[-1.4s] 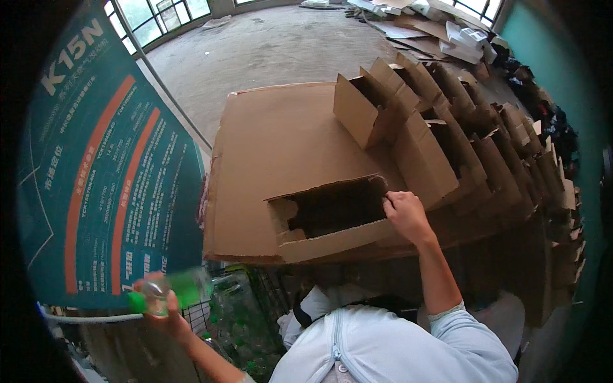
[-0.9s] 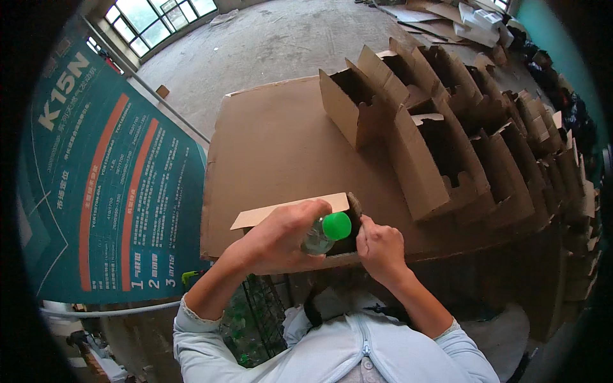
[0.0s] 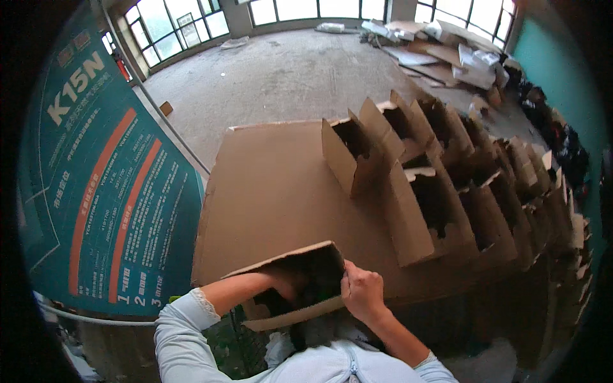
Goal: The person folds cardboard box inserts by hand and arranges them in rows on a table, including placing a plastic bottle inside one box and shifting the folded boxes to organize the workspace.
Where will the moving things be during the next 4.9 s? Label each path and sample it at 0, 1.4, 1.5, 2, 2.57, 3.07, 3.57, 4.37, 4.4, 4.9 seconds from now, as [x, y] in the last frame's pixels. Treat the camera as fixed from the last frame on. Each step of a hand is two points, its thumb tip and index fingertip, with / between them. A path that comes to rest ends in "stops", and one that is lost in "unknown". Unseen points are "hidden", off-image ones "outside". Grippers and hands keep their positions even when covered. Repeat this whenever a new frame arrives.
brown cardboard box: [292, 285] [298, 272] [287, 276] [285, 275] [286, 277] [297, 273] [275, 245] [227, 138] stops
left hand: [298, 304]/[303, 290] [264, 286]/[256, 261] [241, 306]/[219, 285] [271, 325]/[275, 314] [256, 277]/[247, 255] [278, 313]/[280, 268] [287, 291]/[261, 259] [240, 149]/[226, 134] [240, 147]/[226, 133] [250, 246]/[236, 222]
right hand: [344, 276]/[343, 262] [357, 272]/[359, 242] [359, 283]/[369, 244] [332, 298]/[326, 257] [324, 269]/[318, 243] [333, 300]/[344, 254] [308, 239]/[317, 212] [261, 232]/[264, 213] [270, 248]/[273, 228] [354, 171]/[359, 159]

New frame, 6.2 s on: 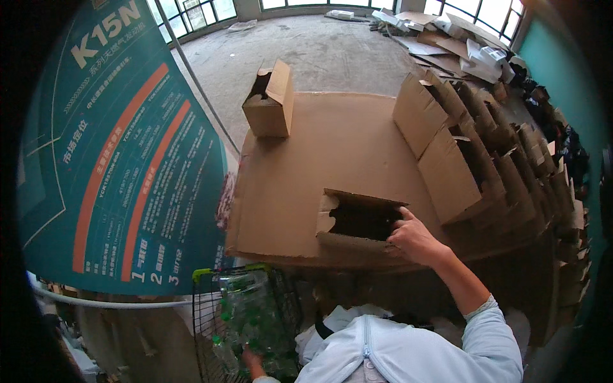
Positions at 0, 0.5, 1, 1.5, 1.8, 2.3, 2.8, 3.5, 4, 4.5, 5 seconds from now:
brown cardboard box: [362, 220] [360, 222] [359, 226] [358, 217] [351, 218] [346, 220] [291, 189] [271, 166] [255, 151] [249, 151] [249, 151]
brown cardboard box: [456, 174] [456, 174] [456, 174] [456, 174] [456, 174] [456, 174] [456, 174] [456, 174] [456, 174] [461, 172] [366, 204]
clear plastic bottle with green cap: hidden [198, 304] [366, 226] hidden hidden hidden hidden hidden hidden hidden hidden
left hand: [261, 347]/[248, 345] [194, 326]/[163, 312] [355, 238]/[368, 215] [335, 225]/[324, 203] [325, 220]/[309, 181] [330, 241]/[349, 205] [298, 217]/[286, 193] [285, 188]/[272, 172] [256, 167]/[247, 147] [248, 179]/[236, 161] [252, 352]/[237, 351]
right hand: [391, 246]/[394, 248] [389, 245]/[389, 249] [385, 248]/[390, 252] [391, 239]/[404, 216] [374, 228]/[388, 197] [371, 242]/[360, 212] [314, 177]/[310, 149] [274, 170]/[282, 179] [294, 209]/[292, 195] [457, 197]/[466, 185] [399, 244]/[392, 239]

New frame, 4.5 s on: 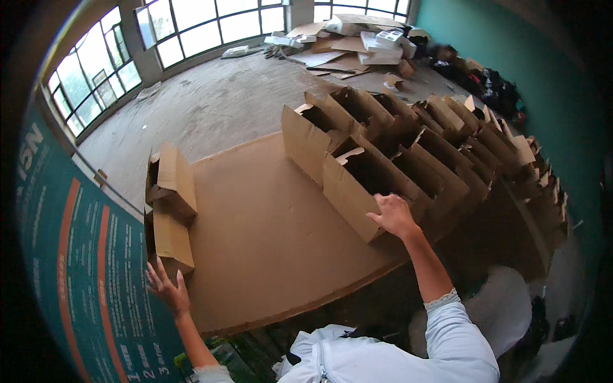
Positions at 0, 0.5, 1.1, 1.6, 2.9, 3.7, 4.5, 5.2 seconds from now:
brown cardboard box: [366, 187] [272, 265] [272, 268] [271, 272] [272, 277] [274, 275] [273, 273] [267, 269]
left hand: [175, 271]/[158, 259] outside outside [202, 378]/[163, 342] [234, 380]/[230, 379] outside [241, 285]/[238, 270] [253, 290]/[238, 257]
right hand: [369, 214]/[375, 198] [317, 291]/[309, 288] [322, 281]/[315, 271] [328, 282]/[324, 280] [320, 284]/[320, 283] [323, 283]/[323, 281] [323, 287]/[318, 283] [306, 271]/[287, 237]

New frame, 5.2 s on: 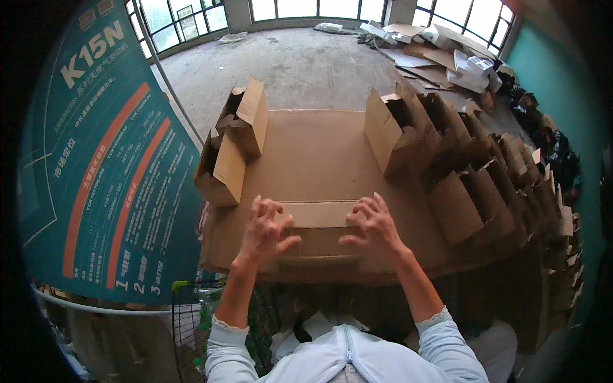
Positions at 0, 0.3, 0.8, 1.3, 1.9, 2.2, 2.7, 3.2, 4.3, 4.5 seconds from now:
brown cardboard box: [316, 227] [323, 229] [322, 214] [294, 154] [282, 115] [283, 115] [279, 118] stops
brown cardboard box: [391, 131] [391, 131] [391, 131] [391, 131] [391, 131] [386, 130] [335, 186] [326, 221] [334, 232] [332, 234]
clear plastic bottle with green cap: hidden hidden hidden hidden hidden hidden hidden hidden [352, 215] [347, 235]
left hand: [291, 242]/[294, 205] [297, 261]/[308, 216] [316, 258]/[310, 216] [316, 183]/[297, 161] [298, 130]/[282, 115] [281, 127]/[266, 117] [217, 341]/[216, 344] [248, 346]/[233, 341] [343, 237]/[348, 201] [323, 239]/[334, 224]
right hand: [348, 244]/[346, 204] [350, 259]/[339, 220] [349, 229]/[365, 216] [321, 145]/[309, 146] [364, 171]/[368, 146] [385, 145]/[393, 123] [363, 226]/[359, 215] [362, 264]/[361, 237] [372, 262]/[368, 246] [377, 258]/[377, 246]

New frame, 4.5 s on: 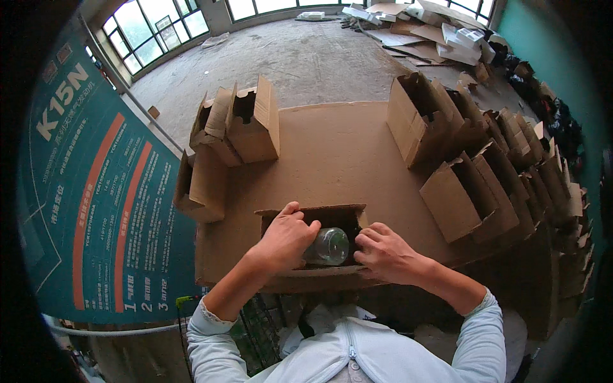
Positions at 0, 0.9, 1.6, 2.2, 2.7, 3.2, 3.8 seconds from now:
left hand: [301, 253]/[310, 236] [263, 340]/[253, 335] [264, 332]/[255, 326] [196, 347]/[172, 326] [292, 264]/[299, 250] [283, 271]/[264, 237] [297, 277]/[299, 231]
right hand: [360, 269]/[358, 257] [367, 262]/[367, 257] [373, 262]/[375, 259] [364, 270]/[367, 270] [370, 265]/[372, 265] [362, 265]/[363, 236] [355, 270]/[345, 233]

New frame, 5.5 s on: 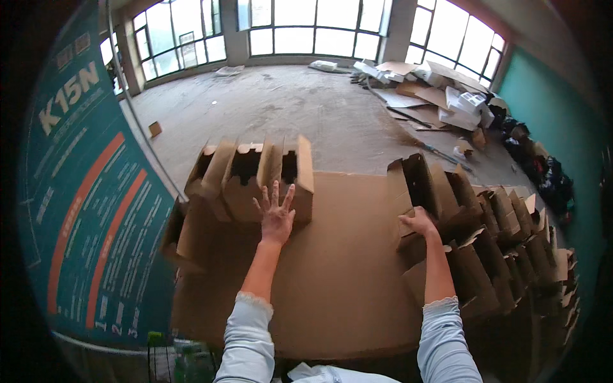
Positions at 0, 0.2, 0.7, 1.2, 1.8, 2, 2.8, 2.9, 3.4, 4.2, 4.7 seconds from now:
brown cardboard box: [412, 201] [364, 233] [296, 327] [295, 318] [293, 316] [292, 317] [281, 323] [285, 321] [284, 323] [298, 317] [295, 315]
clear plastic bottle with green cap: hidden hidden hidden hidden hidden hidden [130, 360] [153, 348] hidden hidden hidden
left hand: [287, 214]/[290, 189] [229, 296]/[221, 277] outside [230, 379]/[223, 375] [234, 378]/[225, 374] [234, 382]/[224, 378] [127, 368]/[114, 347] [163, 369]/[137, 326] [286, 332]/[297, 316] [222, 359]/[206, 352] [219, 347]/[211, 345]
right hand: [397, 218]/[408, 207] [371, 264]/[375, 256] [332, 358]/[330, 352] [335, 348]/[335, 346] [336, 348]/[329, 343] [336, 349]/[327, 342] [326, 349]/[323, 347] [326, 347]/[325, 344] [323, 348]/[326, 347] [336, 345]/[341, 341] [338, 345]/[338, 341]

